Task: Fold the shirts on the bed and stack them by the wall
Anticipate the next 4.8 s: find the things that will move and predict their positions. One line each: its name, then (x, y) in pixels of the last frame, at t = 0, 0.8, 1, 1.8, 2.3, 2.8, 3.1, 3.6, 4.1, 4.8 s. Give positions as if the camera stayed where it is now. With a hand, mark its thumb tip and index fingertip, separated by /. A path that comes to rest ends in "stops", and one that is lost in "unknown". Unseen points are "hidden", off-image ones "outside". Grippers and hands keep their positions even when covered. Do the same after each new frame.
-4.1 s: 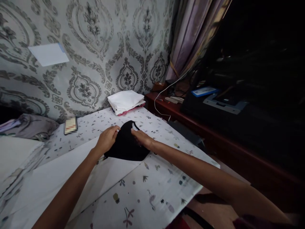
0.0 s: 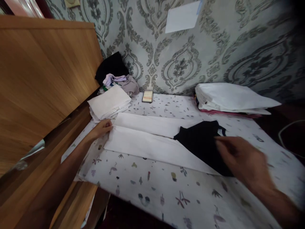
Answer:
white shirt with black sleeves: (167, 141) (164, 139) (166, 139) (163, 141) (172, 142) (182, 147) (177, 142) (175, 143) (174, 143) (169, 140)
left hand: (114, 128)/(111, 128) (107, 140)/(107, 134) (105, 143)/(105, 136) (123, 138)/(125, 131) (171, 139)/(174, 134) (199, 142)/(204, 149) (196, 168)/(199, 172) (206, 153)/(206, 155) (197, 156)/(197, 155) (190, 137)/(183, 133)

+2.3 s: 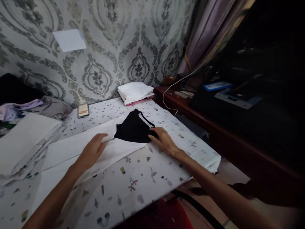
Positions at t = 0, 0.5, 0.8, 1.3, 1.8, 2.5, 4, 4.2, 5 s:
left hand: (105, 142)/(108, 135) (125, 132)/(130, 134) (128, 152)/(132, 153) (132, 137)/(134, 138) (129, 142)/(130, 141) (118, 132)/(115, 130) (121, 141)/(118, 141) (122, 127)/(119, 128) (119, 154)/(127, 150)
right hand: (150, 134)/(148, 130) (153, 132)/(152, 135) (147, 127)/(147, 125) (148, 128)/(148, 124) (147, 129)/(144, 128) (134, 116)/(134, 116) (152, 143)/(151, 137) (153, 139)/(153, 137) (156, 136)/(149, 134)

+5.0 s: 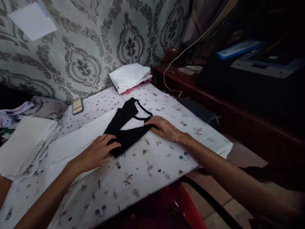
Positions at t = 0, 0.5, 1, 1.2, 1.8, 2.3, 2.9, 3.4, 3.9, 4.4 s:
white shirt with black sleeves: (100, 141) (97, 141) (100, 140) (100, 140) (102, 138) (102, 139) (104, 137) (103, 138) (105, 136) (102, 135)
left hand: (111, 150)/(120, 145) (104, 117)/(103, 122) (112, 119)/(113, 116) (110, 117)/(112, 114) (117, 119)/(121, 120) (118, 112)/(122, 113) (127, 102)/(128, 102) (123, 106)/(124, 104) (128, 113)/(129, 114) (109, 124)/(114, 117)
right hand: (151, 127)/(144, 126) (149, 122)/(146, 122) (150, 124)/(147, 122) (150, 124)/(147, 121) (152, 122)/(149, 122) (153, 122)/(150, 123) (155, 122)/(152, 122) (145, 127)/(143, 125) (141, 116)/(139, 115) (141, 113)/(140, 117)

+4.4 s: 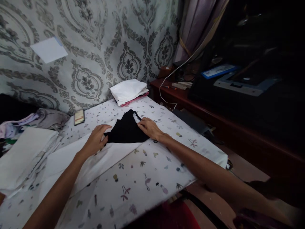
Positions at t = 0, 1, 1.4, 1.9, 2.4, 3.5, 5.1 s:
white shirt with black sleeves: (101, 146) (105, 148) (104, 149) (103, 150) (97, 152) (100, 150) (101, 149)
left hand: (108, 135)/(112, 128) (110, 145)/(115, 143) (117, 152)/(118, 139) (117, 155)/(119, 141) (86, 160)/(88, 155) (69, 167)/(72, 163) (32, 196)/(37, 190)
right hand: (138, 124)/(138, 128) (138, 123)/(136, 123) (140, 121)/(137, 120) (153, 135)/(152, 135) (123, 135)/(121, 136) (113, 139)/(111, 133) (128, 132)/(127, 126)

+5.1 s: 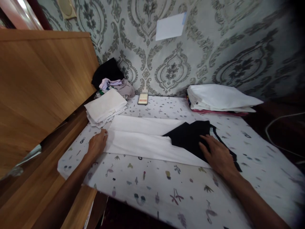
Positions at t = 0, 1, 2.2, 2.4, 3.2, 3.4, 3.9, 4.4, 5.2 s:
white shirt with black sleeves: (162, 139) (159, 141) (160, 139) (158, 138) (176, 140) stops
right hand: (198, 142)/(197, 135) (192, 151)/(193, 138) (108, 149)/(106, 148) (107, 149)/(106, 147) (165, 153)/(168, 151) (172, 154)/(171, 150) (170, 153)/(167, 141) (169, 124)/(166, 118) (159, 124)/(159, 118)

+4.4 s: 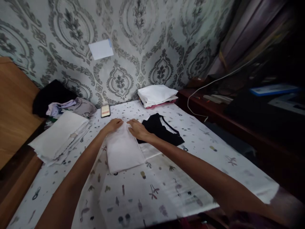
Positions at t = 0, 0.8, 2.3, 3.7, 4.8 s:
left hand: (123, 122)/(120, 126) (110, 127)/(110, 127) (104, 191)/(114, 177) (114, 150)/(115, 141) (113, 147)/(111, 145)
right hand: (130, 128)/(127, 123) (124, 131)/(123, 125) (110, 162)/(109, 156) (128, 155)/(123, 150) (129, 132)/(127, 127)

